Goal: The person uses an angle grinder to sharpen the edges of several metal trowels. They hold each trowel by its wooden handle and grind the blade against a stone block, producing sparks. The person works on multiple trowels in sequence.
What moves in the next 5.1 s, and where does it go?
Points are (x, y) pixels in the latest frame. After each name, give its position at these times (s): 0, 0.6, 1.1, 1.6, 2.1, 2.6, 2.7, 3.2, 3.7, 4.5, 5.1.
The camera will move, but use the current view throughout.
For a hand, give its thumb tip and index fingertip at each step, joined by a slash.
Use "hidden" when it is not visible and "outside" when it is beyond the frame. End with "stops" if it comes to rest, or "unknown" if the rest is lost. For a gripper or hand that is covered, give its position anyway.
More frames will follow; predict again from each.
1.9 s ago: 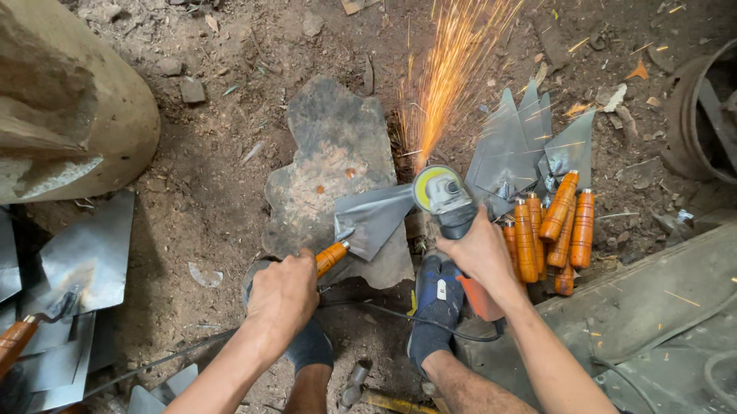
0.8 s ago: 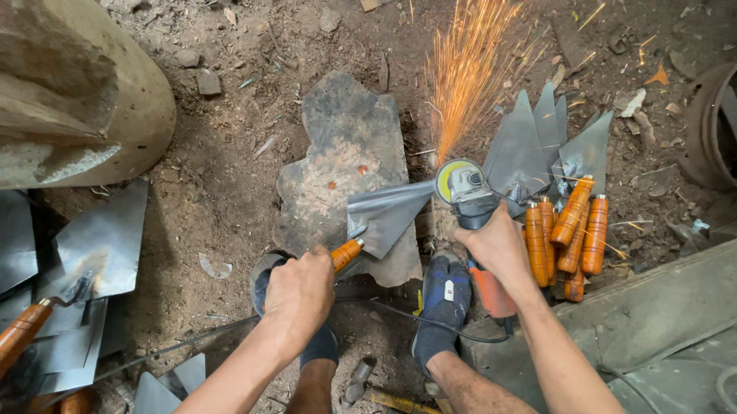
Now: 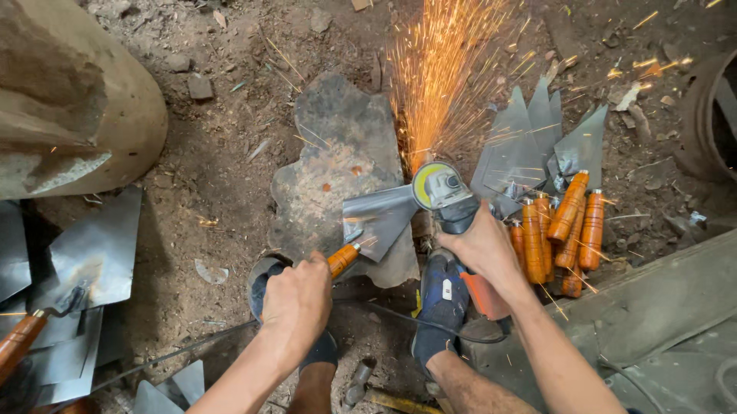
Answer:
steel trowel with orange wooden handle: (363, 233) (345, 211) (340, 212) (341, 211) (344, 214) (342, 218) (343, 214) (345, 214) (338, 215) stops
angle grinder with yellow disc: (458, 219) (482, 216) (412, 261) (446, 239) (441, 245) (465, 228) (447, 238) (436, 241) (392, 270) (408, 252) (401, 252)
left hand: (312, 281)/(310, 270) (270, 231)/(275, 222) (276, 228)/(277, 221) (269, 227)/(273, 223) (273, 236)/(278, 227) (275, 237)/(277, 231) (278, 236)/(279, 231) (282, 239)/(282, 230) (279, 240)/(282, 230) (282, 244)/(282, 235) (286, 247)/(286, 244)
right hand: (442, 236)/(466, 209) (464, 232)/(482, 204) (405, 281)/(425, 245) (428, 260)/(454, 232) (428, 266)/(451, 233) (447, 242)/(471, 211) (430, 254)/(455, 223) (421, 257)/(446, 222) (389, 292)/(413, 241) (402, 272)/(427, 235) (398, 269)/(421, 238)

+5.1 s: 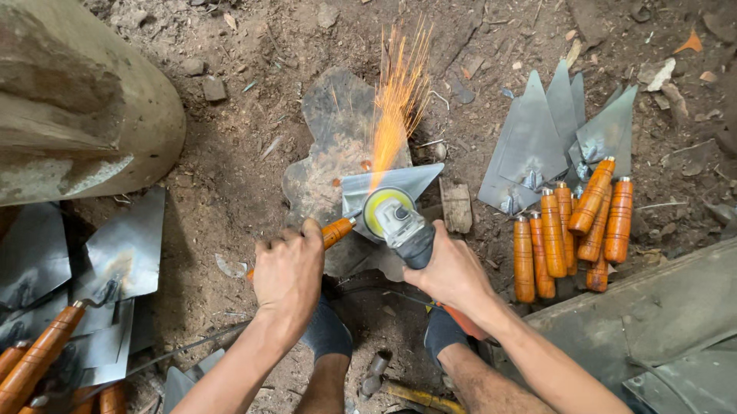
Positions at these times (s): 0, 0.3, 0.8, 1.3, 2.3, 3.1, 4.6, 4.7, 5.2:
steel trowel with orange wooden handle: (356, 215) (360, 215) (361, 214) (360, 216) (380, 200) (370, 210) (364, 210) stops
angle grinder with yellow disc: (417, 248) (466, 213) (441, 223) (487, 205) (537, 199) (442, 235) (428, 230) (434, 226) (428, 222)
left hand: (301, 243)/(301, 241) (300, 247)/(301, 244) (303, 248)/(302, 245) (301, 251)/(300, 244) (342, 240)/(328, 219) (343, 246)/(320, 229) stops
right hand: (414, 265)/(437, 234) (443, 232)/(476, 206) (430, 241)/(461, 199) (471, 220)/(500, 196) (509, 205)/(520, 186) (426, 258)/(435, 230) (413, 253)/(425, 222) (413, 251)/(421, 223) (407, 248)/(416, 219)

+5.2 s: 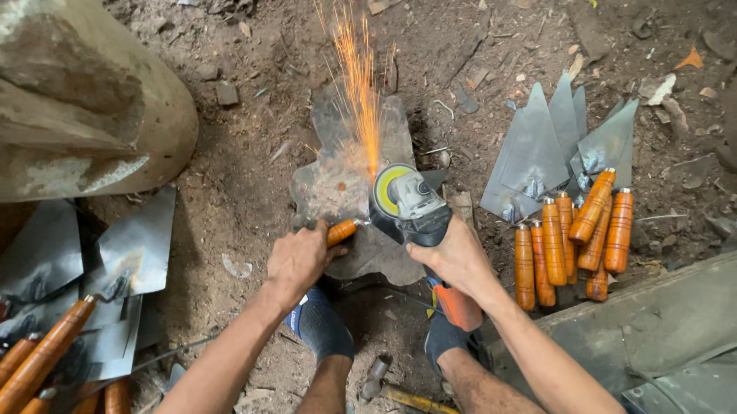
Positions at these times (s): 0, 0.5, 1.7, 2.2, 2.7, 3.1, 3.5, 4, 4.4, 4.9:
steel trowel with orange wooden handle: (367, 221) (368, 220) (346, 234) (351, 235) (345, 237) (351, 237) (345, 237) (351, 237) stops
angle grinder with yellow disc: (430, 230) (436, 233) (416, 248) (475, 214) (404, 245) (475, 219) (403, 251) (416, 238) (478, 215) (416, 235)
left hand: (345, 251)/(319, 234) (344, 252)/(318, 237) (326, 263)/(300, 245) (323, 262)/(297, 250) (323, 263)/(297, 250) (322, 265)/(295, 256) (323, 265)/(297, 251) stops
right hand: (408, 255)/(418, 227) (416, 255)/(427, 229) (404, 269)/(417, 234) (452, 231)/(458, 213) (392, 269)/(401, 233) (454, 237)/(458, 222) (393, 274)/(410, 238) (401, 261)/(410, 229) (453, 234)/(459, 213) (398, 258)/(410, 227)

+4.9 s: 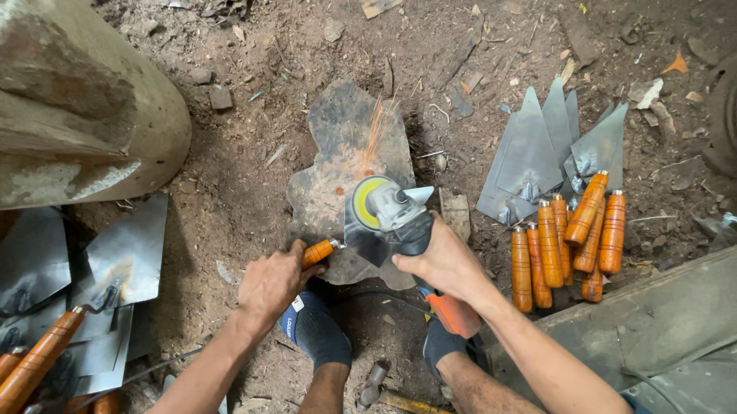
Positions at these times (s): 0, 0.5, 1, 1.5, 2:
angle grinder with yellow disc: (415, 237) (425, 231) (470, 220) (427, 231) (453, 227)
right hand: (397, 259)/(408, 228) (408, 255)/(418, 224) (447, 241)/(455, 220) (403, 257)/(407, 229) (435, 247)/(441, 221)

